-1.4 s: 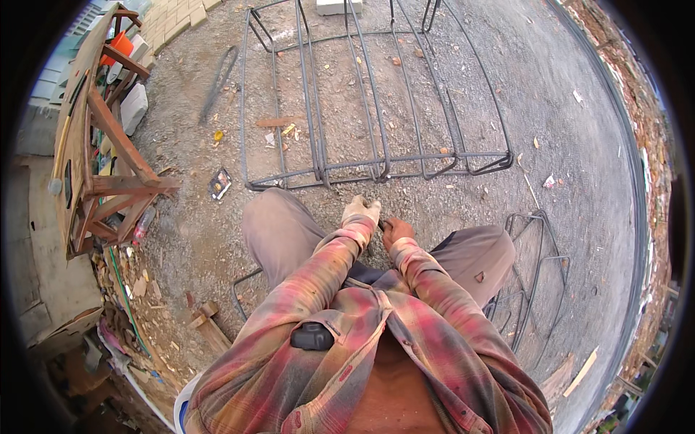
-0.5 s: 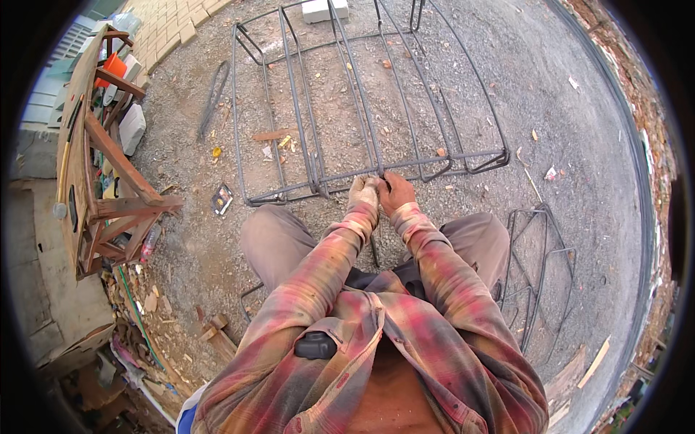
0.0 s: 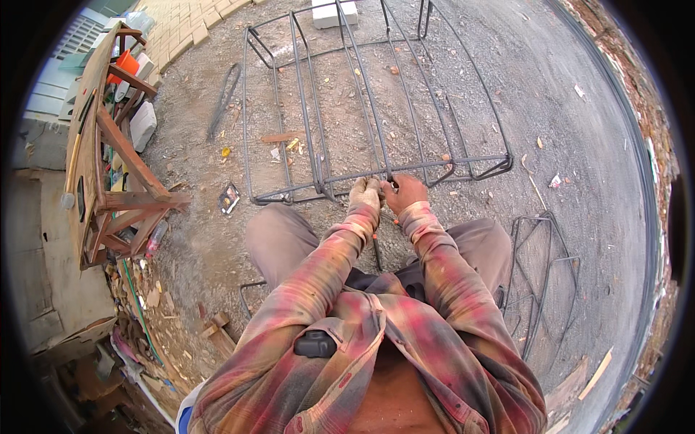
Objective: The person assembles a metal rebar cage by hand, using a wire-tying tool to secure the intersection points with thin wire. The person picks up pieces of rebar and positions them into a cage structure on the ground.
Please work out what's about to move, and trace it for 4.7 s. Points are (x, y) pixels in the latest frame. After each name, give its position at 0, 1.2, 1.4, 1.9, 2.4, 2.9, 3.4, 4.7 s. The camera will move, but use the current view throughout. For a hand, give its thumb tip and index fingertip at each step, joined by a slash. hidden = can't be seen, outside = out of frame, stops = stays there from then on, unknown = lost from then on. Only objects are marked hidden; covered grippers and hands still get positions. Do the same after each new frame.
left hand: (374, 177)/(376, 179) (402, 178)/(385, 180) (394, 173)/(385, 174) (395, 183)/(389, 182) (393, 173)/(391, 190) (394, 171)/(391, 182) (393, 171)/(383, 183) (380, 173)/(378, 180)
right hand: (390, 178)/(394, 179) (400, 136)/(406, 136) (401, 153)/(400, 151) (411, 184)/(408, 181) (405, 183)/(410, 178) (406, 170)/(404, 164) (400, 176)/(401, 173) (386, 180)/(386, 178)

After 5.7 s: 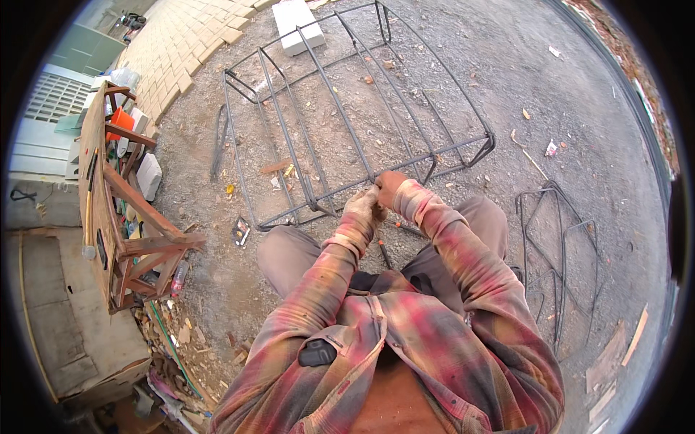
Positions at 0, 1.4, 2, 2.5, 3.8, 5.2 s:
black and orange wire-tying pincers: (388, 234) (384, 246) (394, 232) (402, 217) (388, 230) (391, 230)
left hand: (377, 189)/(377, 191) (379, 191)/(371, 193) (372, 198)/(370, 195) (373, 196)/(373, 193) (397, 190)/(398, 204) (412, 206)/(412, 219)
right hand: (376, 196)/(379, 190) (382, 251)/(392, 236) (390, 249)/(394, 252) (411, 240)/(412, 232) (395, 236)/(384, 248) (394, 263)/(393, 265)

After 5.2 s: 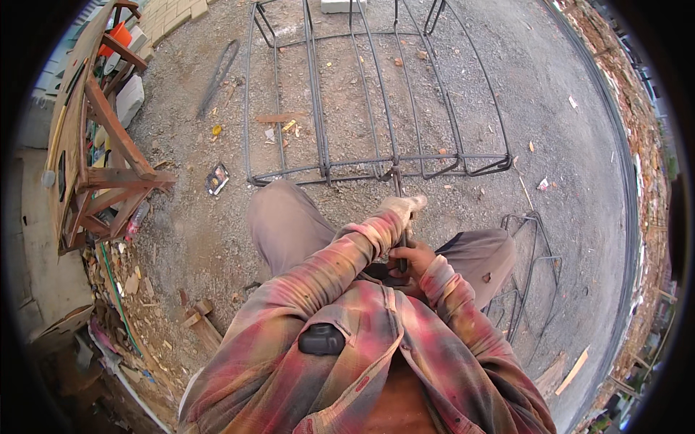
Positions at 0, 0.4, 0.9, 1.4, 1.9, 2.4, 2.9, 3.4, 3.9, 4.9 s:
rectangular rebar cage: (371, 92) (371, 92) (371, 92) (371, 92) (371, 92) (384, 94) (379, 86) (392, 95) (373, 42) (390, 21)
black and orange wire-tying pincers: (402, 217) (407, 212) (421, 220) (409, 208) (393, 213) (409, 209) stops
left hand: (424, 199)/(419, 211) (426, 183)/(424, 200) (442, 176)/(444, 188) (441, 186)/(431, 201) (348, 190)/(344, 193) (275, 180)/(264, 179) (268, 177)/(259, 174) (229, 177)/(221, 183) (99, 52)/(99, 77) (81, 96)/(110, 102)
right hand: (395, 250)/(391, 252) (404, 244)/(401, 245) (426, 234)/(420, 240) (412, 239)/(407, 238) (391, 231)/(391, 233) (439, 173)/(446, 170) (441, 163)/(441, 167) (496, 139)/(498, 148) (572, 6)/(570, 16) (576, 50)/(556, 56)

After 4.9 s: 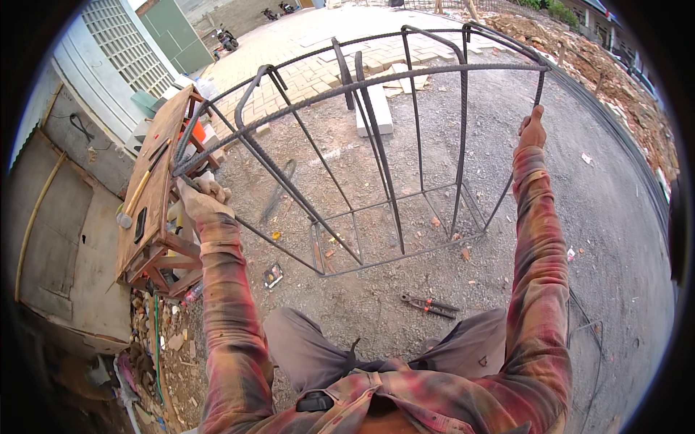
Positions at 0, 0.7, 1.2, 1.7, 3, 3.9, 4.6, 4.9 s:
rectangular rebar cage: (375, 157) (389, 188) (387, 181) (395, 175) (394, 183) stops
left hand: (185, 181)/(206, 194) (280, 154)/(279, 149) (341, 237)/(331, 220) (384, 234)/(373, 213) (417, 225)/(419, 213) (164, 233)/(158, 219) (165, 233)/(161, 224) (163, 226)/(161, 214)
right hand: (535, 110)/(523, 127) (498, 149)/(501, 152) (495, 228)/(495, 228) (466, 215)/(468, 199) (476, 211)/(474, 198) (297, 197)/(298, 196) (297, 194)/(296, 192) (289, 200)/(287, 198)

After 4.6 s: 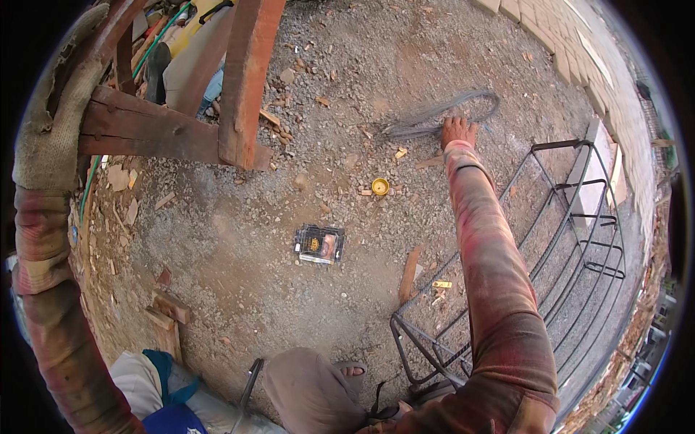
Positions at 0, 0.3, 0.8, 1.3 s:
looped bundle of thin tie wire: (443, 115) (436, 134) (604, 151) outside
right hand: (450, 129)/(450, 121) (445, 142)/(445, 134) unknown

